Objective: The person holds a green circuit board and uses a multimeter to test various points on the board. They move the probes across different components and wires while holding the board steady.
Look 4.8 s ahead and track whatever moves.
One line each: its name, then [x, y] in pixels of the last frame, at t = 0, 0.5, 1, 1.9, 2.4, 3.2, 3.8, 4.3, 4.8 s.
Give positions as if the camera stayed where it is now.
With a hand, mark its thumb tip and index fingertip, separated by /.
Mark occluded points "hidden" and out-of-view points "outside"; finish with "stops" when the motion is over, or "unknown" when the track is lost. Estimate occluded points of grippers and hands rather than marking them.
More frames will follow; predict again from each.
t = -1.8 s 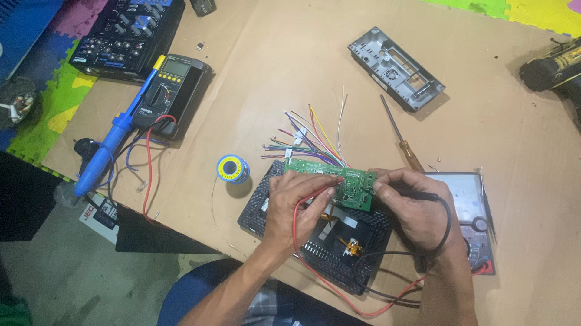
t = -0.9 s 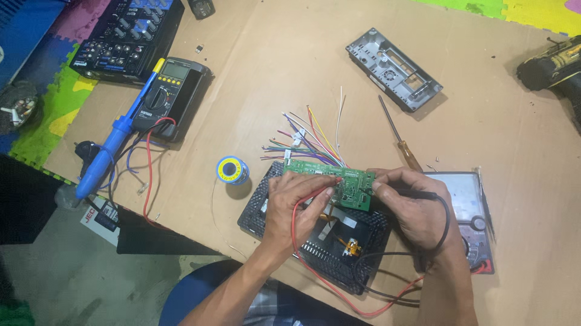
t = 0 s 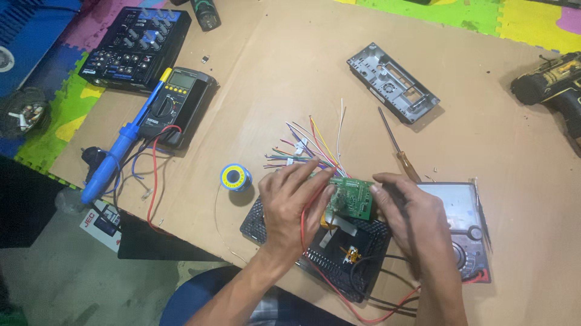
green circuit board: [345, 196] [338, 202] [337, 207] [342, 204] [345, 200] stops
red multimeter probe: [320, 188] [313, 182] [307, 201] [310, 200] [313, 203] stops
black multimeter probe: [396, 196] [389, 220] [388, 224] [394, 221] [392, 213] [381, 214] [383, 210] [382, 209] [391, 210]
left hand: [333, 185]/[332, 171] [325, 185]/[326, 172] [315, 203]/[319, 187] [321, 200]/[325, 190] [327, 202]/[332, 192] [332, 199]/[338, 191] stops
right hand: [373, 190]/[372, 182] [364, 209]/[370, 202] [366, 218]/[373, 215] [367, 208]/[374, 201] [367, 199]/[370, 188] [353, 201]/[351, 192] [352, 198]/[350, 191] [352, 199]/[348, 190] [360, 199]/[357, 189]

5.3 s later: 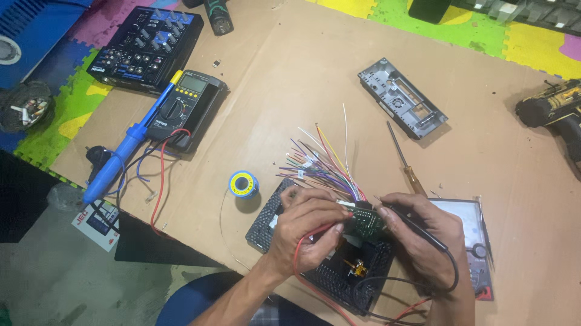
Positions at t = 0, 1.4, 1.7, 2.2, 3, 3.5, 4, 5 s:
black multimeter probe: [415, 227] [408, 233] [408, 233] [408, 233] [408, 232] [407, 231] [408, 232] [400, 232]
right hand: [381, 213]/[381, 204] [372, 223]/[370, 211] [371, 222]/[370, 212] [372, 221]/[369, 212] [371, 222]/[369, 212] [371, 221]/[368, 210] [372, 222]/[369, 213] [367, 223]/[364, 210]

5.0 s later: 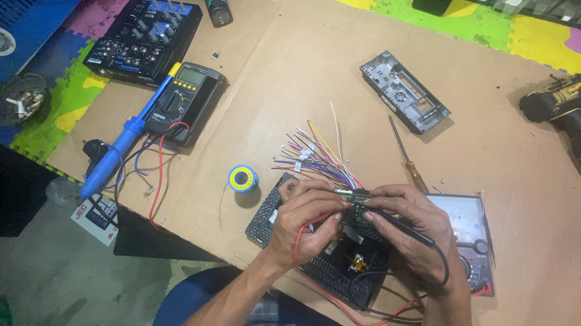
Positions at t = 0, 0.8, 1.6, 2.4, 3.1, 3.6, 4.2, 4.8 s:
red multimeter probe: [327, 216] [327, 215] [328, 211] [333, 205] [331, 205] [328, 207] [328, 208] [333, 210]
black multimeter probe: [402, 227] [401, 227] [421, 216] [397, 219] [402, 221] [403, 221] [404, 218] [419, 216]
right hand: [368, 218]/[365, 205] [368, 216]/[365, 206] [383, 201]/[380, 191] [379, 208]/[377, 192] [381, 206]/[378, 192] [379, 209]/[377, 193] [379, 205]/[378, 191] [385, 200]/[385, 190]

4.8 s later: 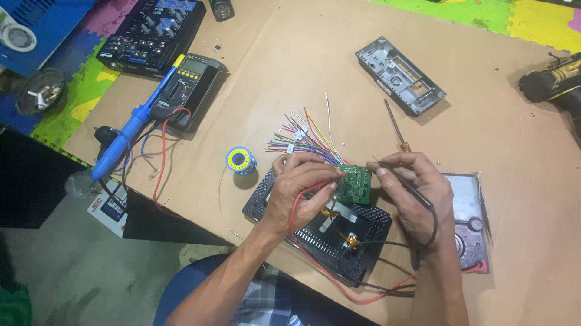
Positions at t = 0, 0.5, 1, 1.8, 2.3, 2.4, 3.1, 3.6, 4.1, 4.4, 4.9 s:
black multimeter probe: [409, 187] [395, 190] stops
right hand: [374, 173]/[376, 165] [363, 185]/[364, 179] stops

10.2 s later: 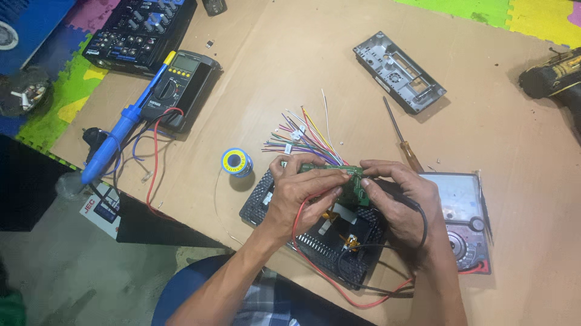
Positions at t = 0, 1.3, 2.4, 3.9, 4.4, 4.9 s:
green circuit board: [348, 184] [351, 185] [347, 187] [325, 186] [326, 190] [326, 184]
red multimeter probe: [327, 189] [326, 193] [323, 185] [377, 180] [422, 172] [359, 173]
black multimeter probe: [392, 192] [406, 191] [391, 193] [404, 196] [420, 204] [364, 194]
left hand: [341, 188]/[349, 178] [343, 190]/[349, 182] [337, 184]/[343, 173] [312, 113]/[315, 111] [307, 118]/[309, 114] [341, 150]/[355, 134]
right hand: [364, 182]/[364, 176] [373, 174]/[372, 169] [367, 175]/[369, 167] [386, 166]/[392, 160] [394, 176]/[390, 173] [352, 155]/[357, 141]

